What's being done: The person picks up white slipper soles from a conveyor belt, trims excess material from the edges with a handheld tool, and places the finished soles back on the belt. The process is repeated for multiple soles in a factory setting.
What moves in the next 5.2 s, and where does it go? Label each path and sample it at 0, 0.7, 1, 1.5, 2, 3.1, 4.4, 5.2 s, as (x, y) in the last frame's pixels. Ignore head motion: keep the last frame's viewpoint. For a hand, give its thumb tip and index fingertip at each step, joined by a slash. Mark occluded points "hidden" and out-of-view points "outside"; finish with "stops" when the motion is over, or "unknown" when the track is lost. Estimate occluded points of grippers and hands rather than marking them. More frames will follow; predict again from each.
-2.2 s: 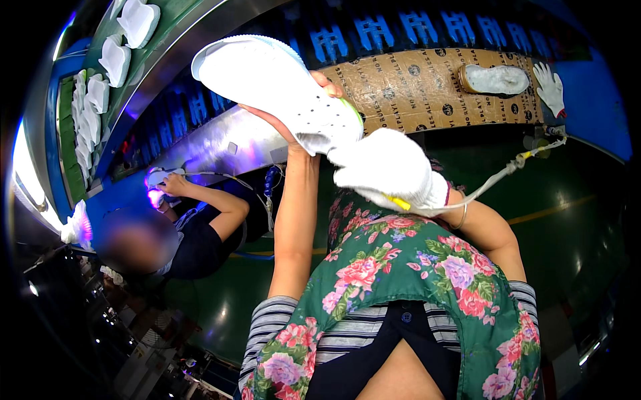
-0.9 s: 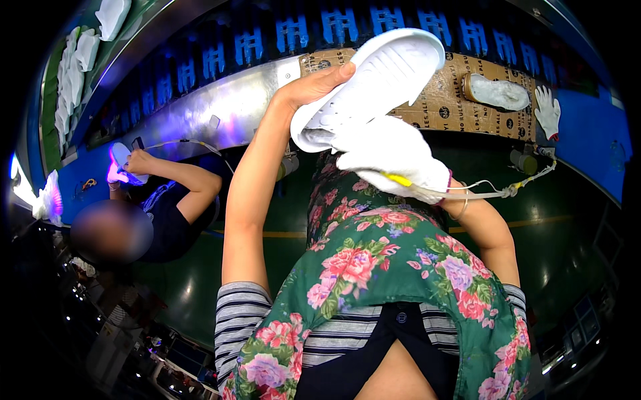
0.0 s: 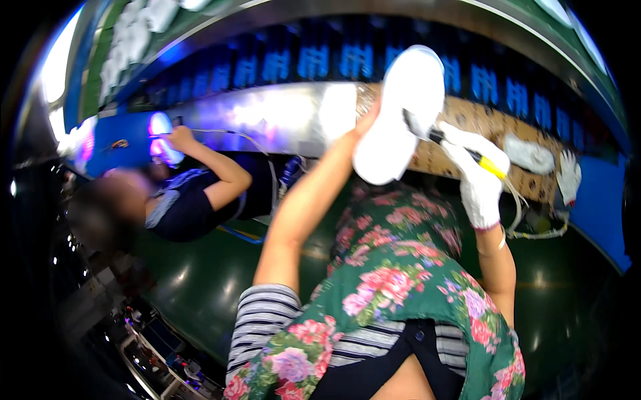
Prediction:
white slipper sole: (401, 115) (403, 118) (409, 108) (419, 105) (410, 82) (413, 79) (450, 109) (426, 119)
yellow-handled brush tool with hose: (463, 150) (440, 164) (445, 164) (450, 160) (450, 167) (430, 197) (429, 210) (465, 166)
left hand: (378, 89)/(420, 104) (353, 116)/(393, 106) (356, 112)/(416, 93) (382, 110)/(431, 100) (366, 93)/(433, 83) (361, 83)/(434, 71) (398, 75)/(451, 108) (381, 100)/(429, 112)
right hand: (447, 149)/(447, 137) (432, 163)/(431, 152) (432, 166)/(434, 148) (434, 160)/(435, 141) (430, 164)/(432, 151) (419, 186)/(416, 179) (415, 200)/(407, 194) (454, 158)/(455, 148)

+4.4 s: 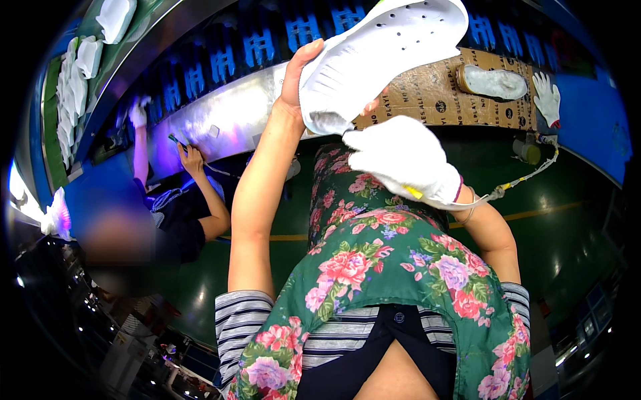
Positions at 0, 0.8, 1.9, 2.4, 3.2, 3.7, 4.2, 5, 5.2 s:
white slipper sole: (373, 55) (353, 75) hidden hidden hidden hidden hidden hidden hidden
white slipper sole: outside outside outside (184, 125) (328, 122) (342, 123) (308, 107) (256, 89) (257, 86)
yellow-handled brush tool with hose: (387, 172) (411, 112) (404, 122) (413, 98) (377, 109) (400, 118) (352, 173) (349, 172) (354, 184)
left hand: (304, 41)/(381, 53) (302, 72)/(361, 66) outside (117, 164)/(112, 140) (281, 118)/(350, 88) (296, 115)/(347, 83) (272, 116)/(328, 89) (218, 106)/(302, 82) (219, 100)/(300, 75)
right hand: (370, 165)/(356, 162) (396, 107)/(391, 95) (397, 125)/(394, 113) (411, 106)/(409, 92) (362, 117)/(352, 98) (375, 131)/(366, 112) (344, 168)/(330, 157) (339, 180)/(322, 178) (335, 182)/(319, 180)

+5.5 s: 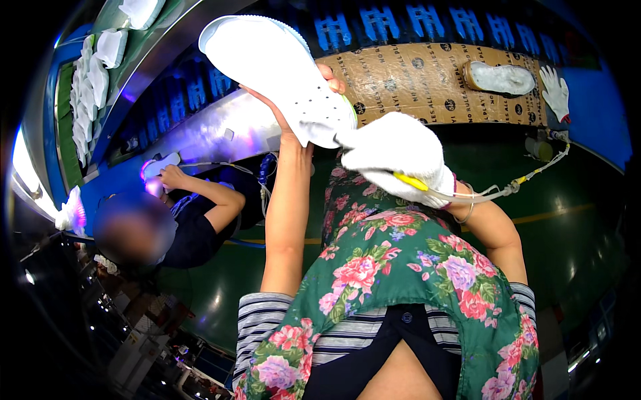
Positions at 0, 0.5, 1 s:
white slipper sole: (280, 78) (319, 72) (362, 97)
yellow-handled brush tool with hose: (379, 166) (367, 180) (368, 176)
left hand: (237, 92)/(315, 63) (254, 70)/(349, 60) (345, 68)/(364, 83)
right hand: (358, 167)/(347, 161) (356, 183)/(342, 179) (355, 183)/(340, 178)

